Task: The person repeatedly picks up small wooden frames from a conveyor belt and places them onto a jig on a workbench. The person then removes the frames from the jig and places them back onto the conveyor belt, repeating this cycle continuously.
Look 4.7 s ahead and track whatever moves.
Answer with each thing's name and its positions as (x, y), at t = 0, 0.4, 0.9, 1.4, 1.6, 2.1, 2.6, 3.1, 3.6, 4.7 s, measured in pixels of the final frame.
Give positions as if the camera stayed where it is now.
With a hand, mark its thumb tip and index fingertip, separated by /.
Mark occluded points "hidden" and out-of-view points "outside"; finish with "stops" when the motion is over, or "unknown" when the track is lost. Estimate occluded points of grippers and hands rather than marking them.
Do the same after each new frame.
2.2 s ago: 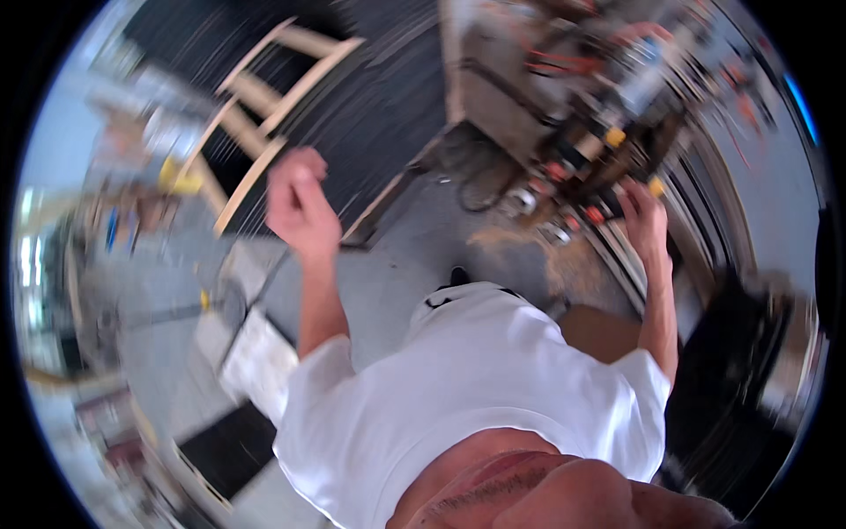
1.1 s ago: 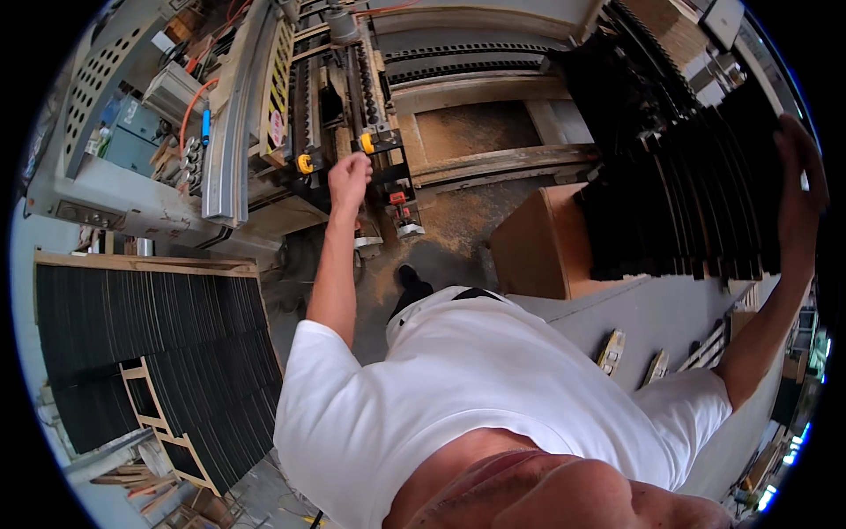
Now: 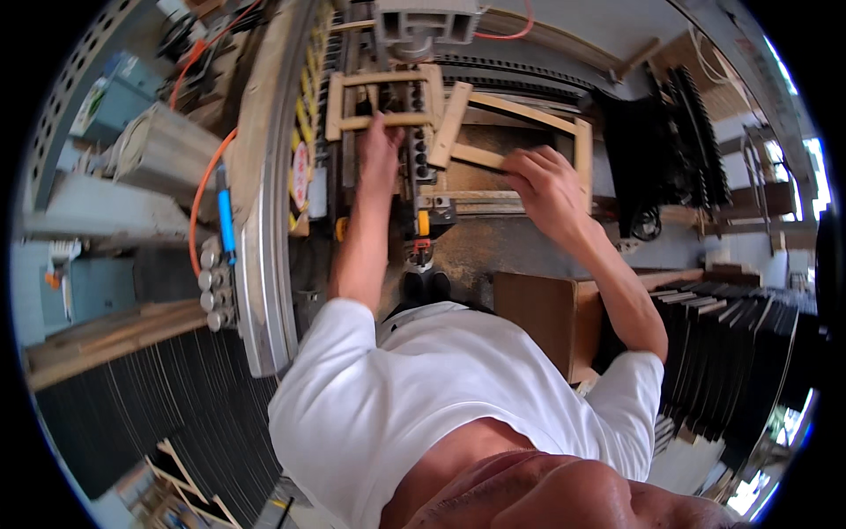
small wooden frame: (383, 101) (392, 265) (371, 321) (353, 333) (352, 335) (326, 376) outside (203, 493) (208, 512) (208, 512)
small wooden frame: (513, 139) (362, 106) (358, 58) (358, 46) (357, 41) (360, 42) (364, 48) stops
left hand: (378, 114)/(386, 116) (376, 288)/(380, 281) (371, 344)/(374, 337) (356, 350)/(358, 346) (356, 349)/(358, 346) (337, 390)/(336, 385) outside (200, 509)/(204, 508) (229, 515)/(220, 509) (377, 164)/(376, 157)
right hand: (514, 179)/(511, 168) (368, 131)/(356, 125) (361, 83)/(353, 77) (356, 66)/(354, 64) (358, 64)/(355, 63) (357, 61)/(353, 60) (325, 106)/(318, 91) (349, 300)/(341, 293) (418, 324)/(408, 309) (772, 381)/(788, 364)

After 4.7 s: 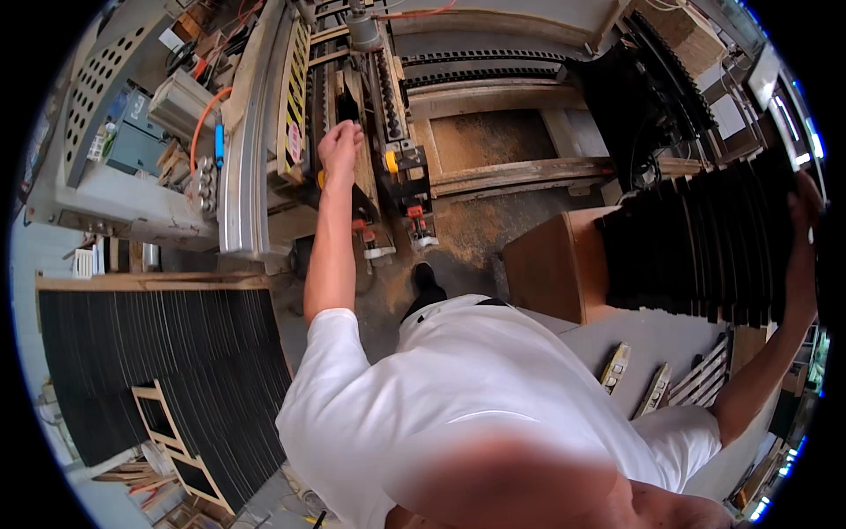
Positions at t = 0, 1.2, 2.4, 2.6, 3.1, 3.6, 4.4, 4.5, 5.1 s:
small wooden frame: (333, 44) (379, 143) (343, 304) (344, 306) (320, 322) (234, 491) (189, 476) stops
small wooden frame: (787, 145) (369, 79) (333, 47) (336, 46) (343, 44) (313, 57) (330, 47) stops
left hand: (350, 123)/(351, 121) (363, 164)/(369, 160) (351, 327)/(351, 324) (354, 327)/(352, 325) (337, 343)/(337, 341) (251, 523)/(245, 518) (205, 499)/(199, 497) (229, 454)/(223, 450) (411, 279)/(409, 272)
right hand: (797, 206)/(803, 178) (373, 95)/(363, 89) (337, 60)/(328, 60) (339, 57)/(329, 54) (343, 56)/(341, 52) (306, 66)/(300, 55) (367, 266)/(360, 256) (372, 267)/(363, 255) (795, 204)/(803, 193)

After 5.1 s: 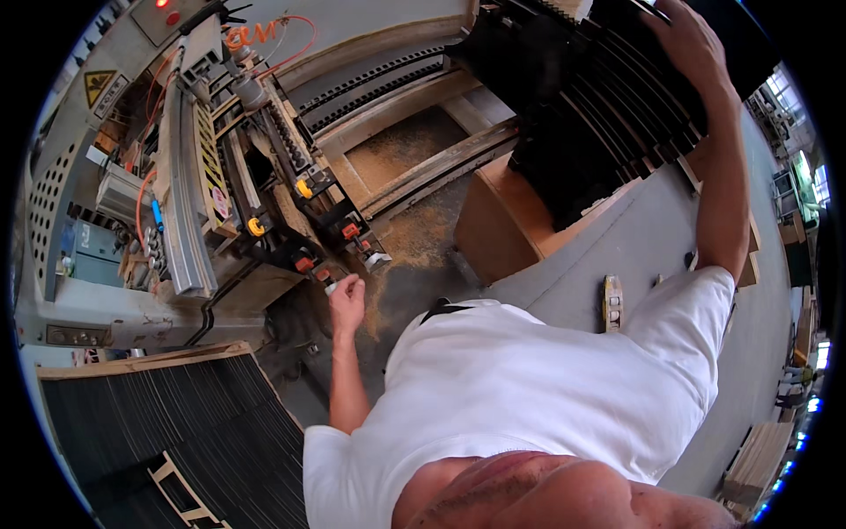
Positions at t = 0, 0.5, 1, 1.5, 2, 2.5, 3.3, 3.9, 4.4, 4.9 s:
small wooden frame: (227, 112) (227, 112) (233, 114) (247, 128) (278, 221) (287, 267) (306, 315) (250, 486) outside outside
small wooden frame: (694, 26) (651, 2) (444, 34) (330, 77) (249, 141) (231, 115) (235, 110) (226, 116) stops
left hand: (360, 283)/(358, 278) (282, 190)/(285, 189) (241, 127)/(251, 132) (250, 137)/(258, 135) (297, 259)/(299, 254) (310, 296)/(310, 294) (321, 324)/(324, 328) (263, 515)/(261, 513) outside outside
right hand: (651, 18)/(655, 6) (671, 30)/(671, 14) (464, 66)/(450, 52) (341, 92)/(337, 86) (255, 152)/(246, 152) (241, 131)/(239, 132) (243, 118)/(232, 115) (222, 122)/(215, 115) (257, 212)/(248, 206) (307, 269)/(300, 262)

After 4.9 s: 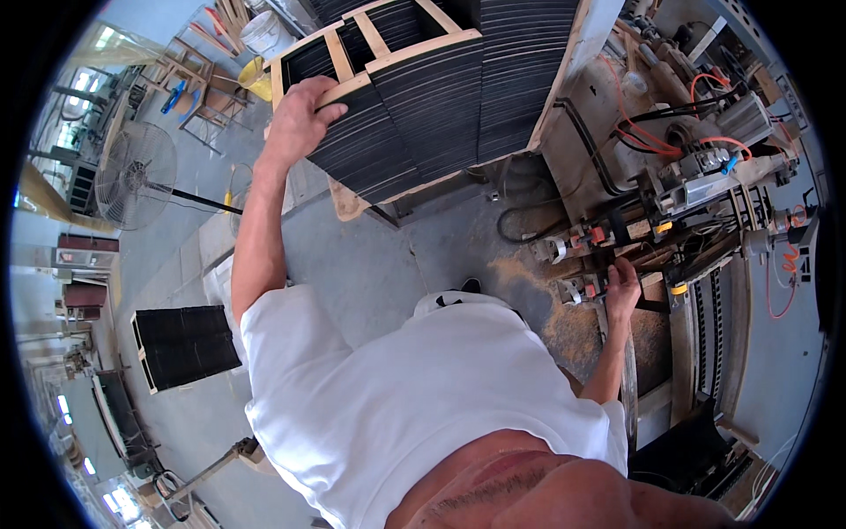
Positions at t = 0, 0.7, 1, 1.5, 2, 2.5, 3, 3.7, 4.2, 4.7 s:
small wooden frame: (748, 209) (748, 209) (748, 209) (748, 209) (748, 209) (748, 209) (732, 195) (672, 275) (610, 258) (571, 252)
small wooden frame: hidden hidden hidden hidden hidden hidden (747, 417) (726, 227) (741, 205) (741, 202)
left hand: (341, 107)/(335, 85) (344, 96)/(332, 77) (348, 98)/(336, 68) (421, 59)/(415, 23) (620, 309)/(629, 298) (720, 225)/(716, 226) (728, 206)/(722, 211) (637, 270)/(634, 274) (575, 264)/(572, 266) (543, 260)/(539, 263)
right hand: (615, 268)/(620, 260) (588, 319)/(590, 317) (581, 321)/(585, 314) (591, 357)/(597, 351) outside unknown

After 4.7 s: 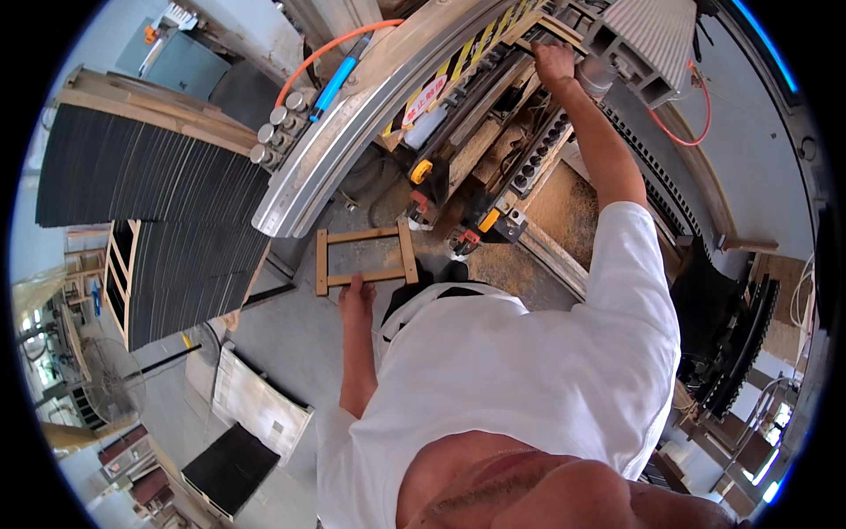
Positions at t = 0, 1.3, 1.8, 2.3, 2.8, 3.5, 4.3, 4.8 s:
small wooden frame: (366, 257) (161, 315) (130, 215) (119, 245) stops
small wooden frame: (555, 42) (548, 49) (548, 49) (548, 49) (548, 49) (548, 49) (543, 83) (442, 232)
small wooden frame: hidden hidden hidden hidden hidden outside (634, 237) (528, 92)
left hand: (356, 275)/(359, 277) (156, 346)/(160, 337) (115, 235)/(118, 245) (143, 230)/(130, 221) (166, 251)/(160, 237) (507, 110)/(511, 112) (529, 91)/(530, 92) (414, 252)/(420, 244)
right hand: (543, 55)/(534, 44) (494, 83)/(498, 70) (416, 271)/(419, 261) (433, 294)/(436, 286) (504, 354)/(513, 342) outside (614, 265)/(621, 255) (508, 105)/(504, 94)

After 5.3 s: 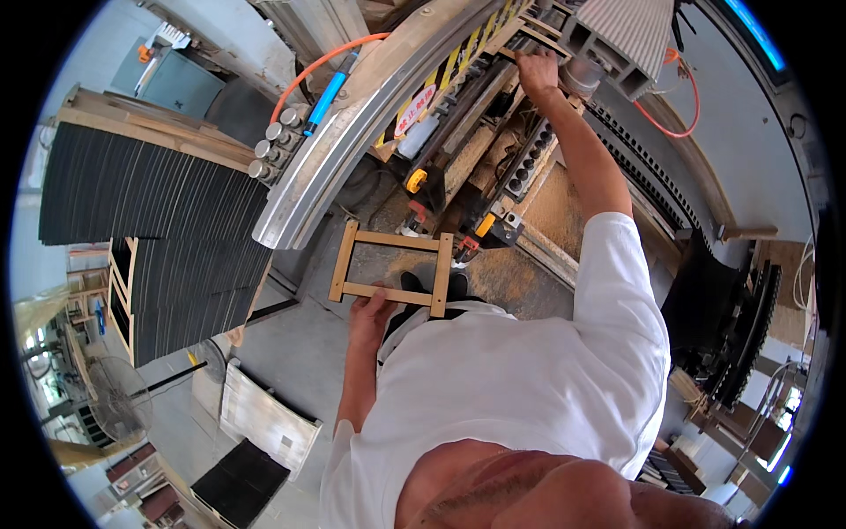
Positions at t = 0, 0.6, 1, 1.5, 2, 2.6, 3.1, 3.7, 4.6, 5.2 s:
small wooden frame: (391, 267) (367, 271) (357, 284) (246, 329) (112, 264) (116, 264) (119, 258) stops
small wooden frame: (539, 46) (536, 42) (539, 43) (535, 50) (540, 44) (540, 44) (540, 44) (540, 44) (539, 57) (438, 227)
small wooden frame: hidden hidden hidden hidden hidden hidden hidden outside (660, 334) (509, 104)
left hand: (381, 290)/(383, 283) (364, 285)/(364, 283) (359, 298)/(356, 295) (240, 351)/(243, 342) (99, 292)/(102, 288) (135, 247)/(122, 238) (132, 263)/(120, 256) (473, 192)/(478, 187) (520, 50)/(522, 64) (415, 239)/(423, 230)
right hand: (528, 67)/(523, 58) (528, 56)/(522, 48) (528, 59)/(523, 52) (520, 50)/(521, 40) (423, 224)/(421, 215) (430, 293)/(432, 283) (500, 367)/(509, 356) outside (620, 389)/(630, 380) (500, 123)/(496, 113)

